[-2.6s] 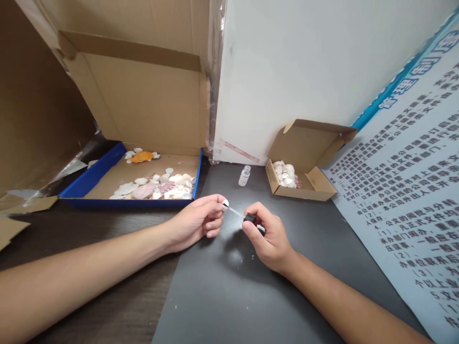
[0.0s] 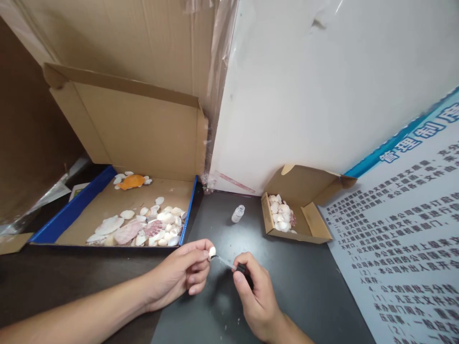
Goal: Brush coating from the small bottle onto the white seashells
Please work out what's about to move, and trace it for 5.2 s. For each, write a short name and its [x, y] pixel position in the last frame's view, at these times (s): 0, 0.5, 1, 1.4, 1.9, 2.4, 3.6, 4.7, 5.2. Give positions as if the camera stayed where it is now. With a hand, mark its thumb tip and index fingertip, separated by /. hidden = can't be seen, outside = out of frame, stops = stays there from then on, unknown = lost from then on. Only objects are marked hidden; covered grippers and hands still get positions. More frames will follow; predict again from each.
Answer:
small white seashell: [212, 251] [214, 252] [215, 252] [217, 260] [218, 264] [219, 268] [221, 274] stops
black bottle cap with brush: [240, 270] [241, 270] [244, 275] [248, 280] [246, 285] [248, 282] [250, 290] [249, 291] [251, 285]
left hand: [213, 252]/[209, 256] [214, 252]/[211, 255] [216, 254]/[207, 257] [217, 260]/[213, 264] [217, 266]/[216, 268] [218, 269]/[215, 273] [222, 275]/[216, 278] [220, 275]/[217, 276] [219, 277]/[215, 280]
right hand: [235, 274]/[234, 281] [238, 271]/[235, 279] [243, 274]/[240, 287] [240, 279]/[246, 292] [243, 288]/[244, 299] [241, 283]/[249, 298] [242, 289]/[247, 303] [240, 290]/[248, 303] [245, 287]/[252, 302]

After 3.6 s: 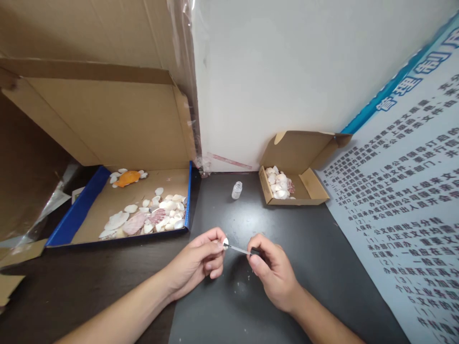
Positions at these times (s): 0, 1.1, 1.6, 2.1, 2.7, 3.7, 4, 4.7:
right hand: [245, 253]/[252, 262] [244, 254]/[253, 263] [248, 250]/[256, 261] [245, 258]/[252, 267] [248, 254]/[252, 264] [242, 252]/[252, 262] [241, 254]/[248, 264] [243, 263]/[252, 271]

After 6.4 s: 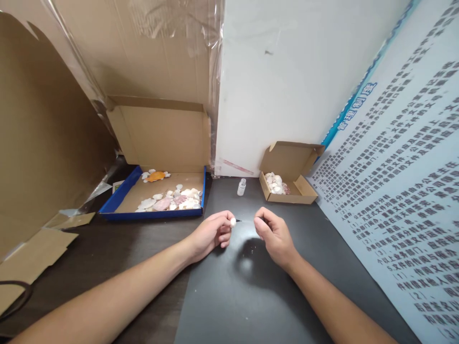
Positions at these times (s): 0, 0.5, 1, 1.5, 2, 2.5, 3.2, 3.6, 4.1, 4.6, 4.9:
right hand: [253, 218]/[258, 231] [247, 220]/[255, 230] [247, 219]/[253, 229] [253, 213]/[252, 224] [246, 221]/[255, 230] [249, 220]/[254, 231] [246, 222]/[254, 233] [248, 221]/[251, 231] [243, 222]/[253, 231] [245, 222]/[249, 232] [243, 219]/[252, 229]

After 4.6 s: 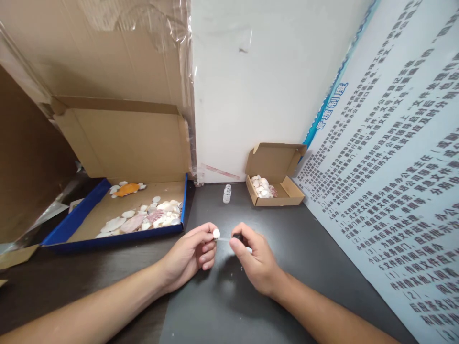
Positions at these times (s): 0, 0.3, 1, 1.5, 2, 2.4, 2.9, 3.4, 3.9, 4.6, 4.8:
black bottle cap with brush: [237, 238] [240, 234] [238, 232] [240, 232] [239, 235] [240, 232] stops
right hand: [231, 237]/[236, 248] [229, 232]/[240, 244] [231, 231]/[237, 241] [232, 228]/[239, 241] [230, 233]/[237, 246] [232, 230]/[239, 242] [232, 230]/[238, 244] [232, 230]/[238, 241] [235, 227]/[240, 240] [232, 228]/[241, 239] [237, 228]/[240, 240]

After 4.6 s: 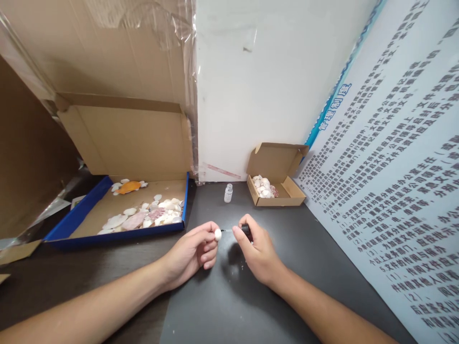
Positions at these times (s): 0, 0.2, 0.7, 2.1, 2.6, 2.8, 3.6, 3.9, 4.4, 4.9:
right hand: [234, 227]/[242, 238] [239, 227]/[241, 240] [235, 234]/[240, 244] [245, 227]/[245, 238] [238, 229]/[243, 239] [237, 229]/[241, 241] [244, 226]/[242, 240] [241, 230]/[241, 242] [239, 229]/[242, 242] [237, 231]/[242, 243]

